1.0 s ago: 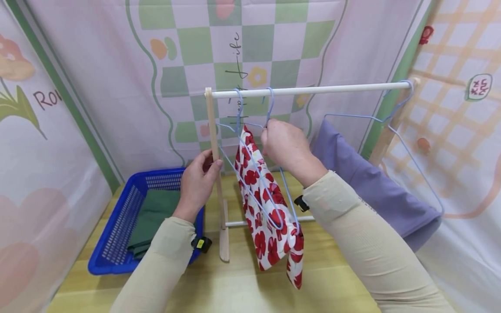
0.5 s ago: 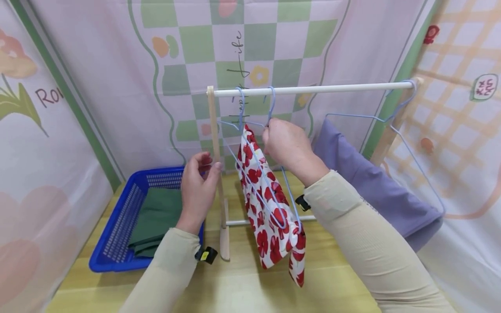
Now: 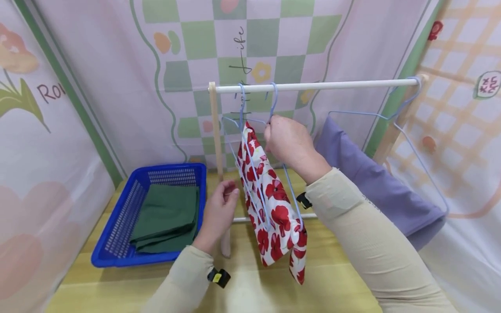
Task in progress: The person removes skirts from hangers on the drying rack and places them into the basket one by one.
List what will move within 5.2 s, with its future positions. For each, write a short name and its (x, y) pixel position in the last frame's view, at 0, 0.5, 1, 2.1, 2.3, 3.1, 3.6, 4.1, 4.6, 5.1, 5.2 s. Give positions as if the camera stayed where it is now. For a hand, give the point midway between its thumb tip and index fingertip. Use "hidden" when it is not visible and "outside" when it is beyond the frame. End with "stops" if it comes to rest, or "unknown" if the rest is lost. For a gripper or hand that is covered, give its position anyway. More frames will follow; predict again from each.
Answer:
light blue wire hanger: (278, 153) (279, 153) (280, 153) (281, 152) (281, 152) (281, 152) (282, 152) (285, 152) (288, 153) stops
left hand: (246, 184) (254, 193) (259, 195) (253, 189) (251, 188) (251, 191) (251, 193) (252, 197) (252, 200) (254, 203) (254, 204)
right hand: (279, 131) (280, 131) (280, 131) (280, 131) (280, 131) (277, 130) (280, 130) (283, 130) (286, 131) stops

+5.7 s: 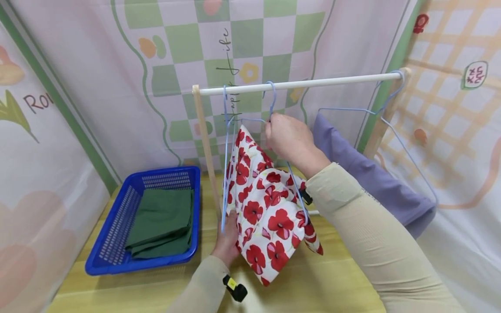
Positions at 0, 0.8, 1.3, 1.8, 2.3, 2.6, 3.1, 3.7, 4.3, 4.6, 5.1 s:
light blue wire hanger: (280, 152) (282, 152) (283, 153) (284, 153) (285, 153) (286, 153) (286, 153) (288, 152) stops
left hand: (249, 210) (246, 211) (242, 212) (241, 214) (239, 216) (238, 218) (236, 218) (235, 219) (236, 217) (236, 214) (236, 210)
right hand: (280, 129) (281, 128) (282, 128) (283, 128) (285, 127) (285, 128) (285, 128) (287, 127) stops

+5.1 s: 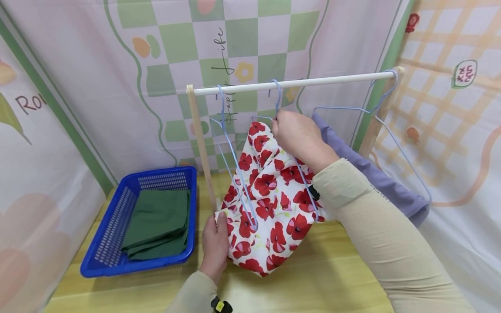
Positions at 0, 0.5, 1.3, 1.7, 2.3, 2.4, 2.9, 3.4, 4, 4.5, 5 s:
white skirt with red flowers: (268, 202) (265, 202) (249, 203) (245, 202) (234, 210) (229, 212) (187, 233) (181, 231) (179, 224) (182, 220) (183, 226)
left hand: (234, 210) (229, 207) (195, 199) (185, 195) (167, 184) (163, 180) (160, 178) (155, 168) (158, 154) (170, 153) (171, 147)

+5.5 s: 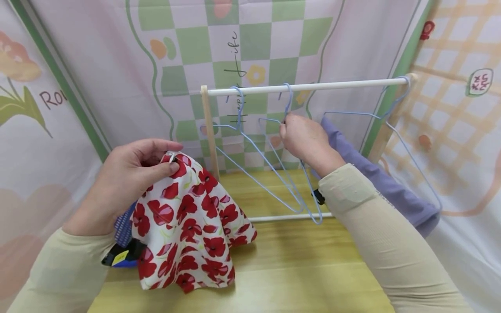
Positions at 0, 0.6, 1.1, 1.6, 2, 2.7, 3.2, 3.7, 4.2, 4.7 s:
white skirt with red flowers: (190, 223) (192, 229) (189, 227) (190, 223) (188, 219) (187, 233) (180, 236) (186, 215) (181, 217) (176, 215)
left hand: (191, 157) (196, 167) (192, 170) (190, 166) (190, 151) (189, 155) (191, 172) (193, 165) (192, 171) (185, 173)

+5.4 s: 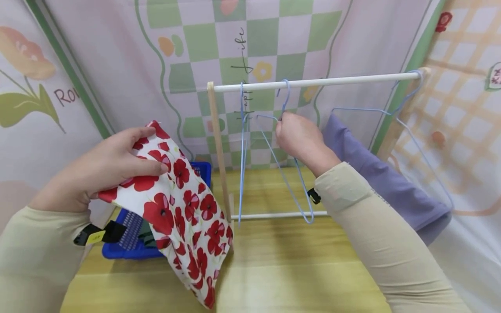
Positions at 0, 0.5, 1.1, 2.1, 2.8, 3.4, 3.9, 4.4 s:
white skirt with red flowers: (175, 204) (160, 179) (142, 170) (184, 134) (198, 144) (185, 159) (172, 170) (165, 184)
left hand: (173, 146) (146, 115) (124, 91) (168, 67) (182, 89) (161, 111) (142, 132) (128, 161)

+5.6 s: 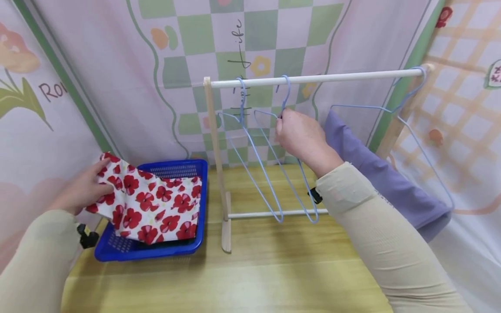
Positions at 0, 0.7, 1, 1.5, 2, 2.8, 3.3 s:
white skirt with red flowers: (149, 204) (165, 209) (173, 209) stops
left hand: (123, 172) (167, 172) (183, 177) (197, 186) (202, 190) (205, 193) (205, 194)

